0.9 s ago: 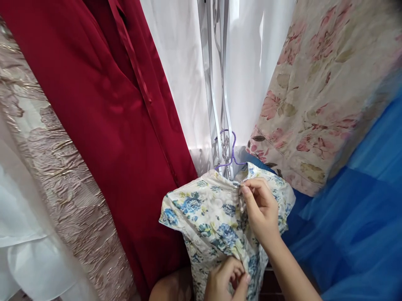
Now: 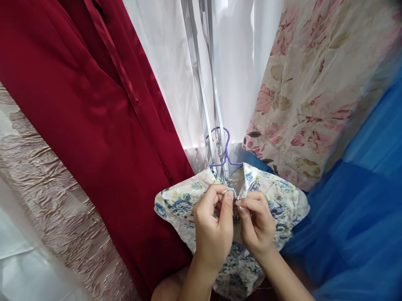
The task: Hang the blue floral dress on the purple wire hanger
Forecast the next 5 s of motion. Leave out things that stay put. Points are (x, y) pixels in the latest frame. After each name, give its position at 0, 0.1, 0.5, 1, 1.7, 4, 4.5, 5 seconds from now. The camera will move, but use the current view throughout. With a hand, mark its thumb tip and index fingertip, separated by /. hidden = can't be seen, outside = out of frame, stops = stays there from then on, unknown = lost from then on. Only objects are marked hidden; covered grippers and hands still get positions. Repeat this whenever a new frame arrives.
blue floral dress: (234, 238) (235, 241) (238, 239) (241, 237) (242, 231) (229, 228) stops
purple wire hanger: (226, 166) (227, 165) (230, 164) (231, 163) (232, 161) (222, 174) stops
left hand: (231, 194)/(233, 199) (231, 193)/(232, 198) (233, 186)/(234, 193) (236, 188)/(237, 195) (232, 187)/(235, 194) (153, 207)/(167, 204) (164, 209)/(167, 205) (163, 213)/(167, 211)
right hand: (242, 210)/(237, 207) (241, 210)/(235, 207) (241, 207)/(235, 205) (236, 195)/(236, 193) (237, 196)/(237, 195) (235, 245)/(240, 257) (236, 250)/(242, 262) (236, 247)/(239, 256)

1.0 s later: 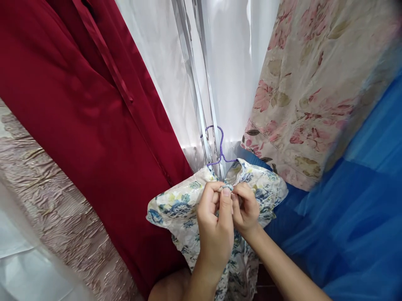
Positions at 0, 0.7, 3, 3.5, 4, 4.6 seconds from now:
blue floral dress: (234, 238) (235, 233) (225, 227) (225, 232) (224, 230) (241, 228)
purple wire hanger: (222, 163) (223, 161) (218, 174) (217, 175) (216, 174) (217, 180)
left hand: (228, 189)/(230, 196) (225, 187)/(228, 194) (149, 207)/(164, 203) (160, 209)/(163, 204) (158, 213)/(163, 211) (230, 226)/(226, 207)
right hand: (231, 195)/(230, 193) (233, 196)/(232, 195) (231, 245)/(236, 256) (232, 250)/(238, 262) (232, 247)/(236, 255) (245, 226)/(242, 218)

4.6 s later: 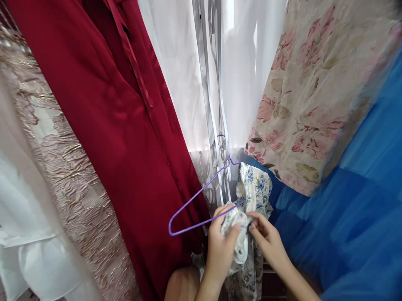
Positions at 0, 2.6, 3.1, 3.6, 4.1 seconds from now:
blue floral dress: (246, 227) (237, 261) (219, 249) (213, 246) (212, 243)
right hand: (250, 227)/(246, 220) (253, 203)/(241, 187) (251, 211)/(241, 204) (249, 215)/(241, 210) (248, 215)/(242, 213)

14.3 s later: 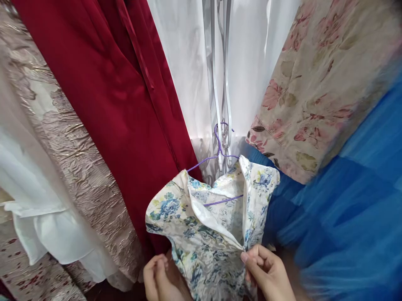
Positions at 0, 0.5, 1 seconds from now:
blue floral dress: (214, 234) (219, 216) (214, 213)
right hand: (242, 252)/(249, 267) (234, 227)/(240, 245) (229, 170)/(231, 181)

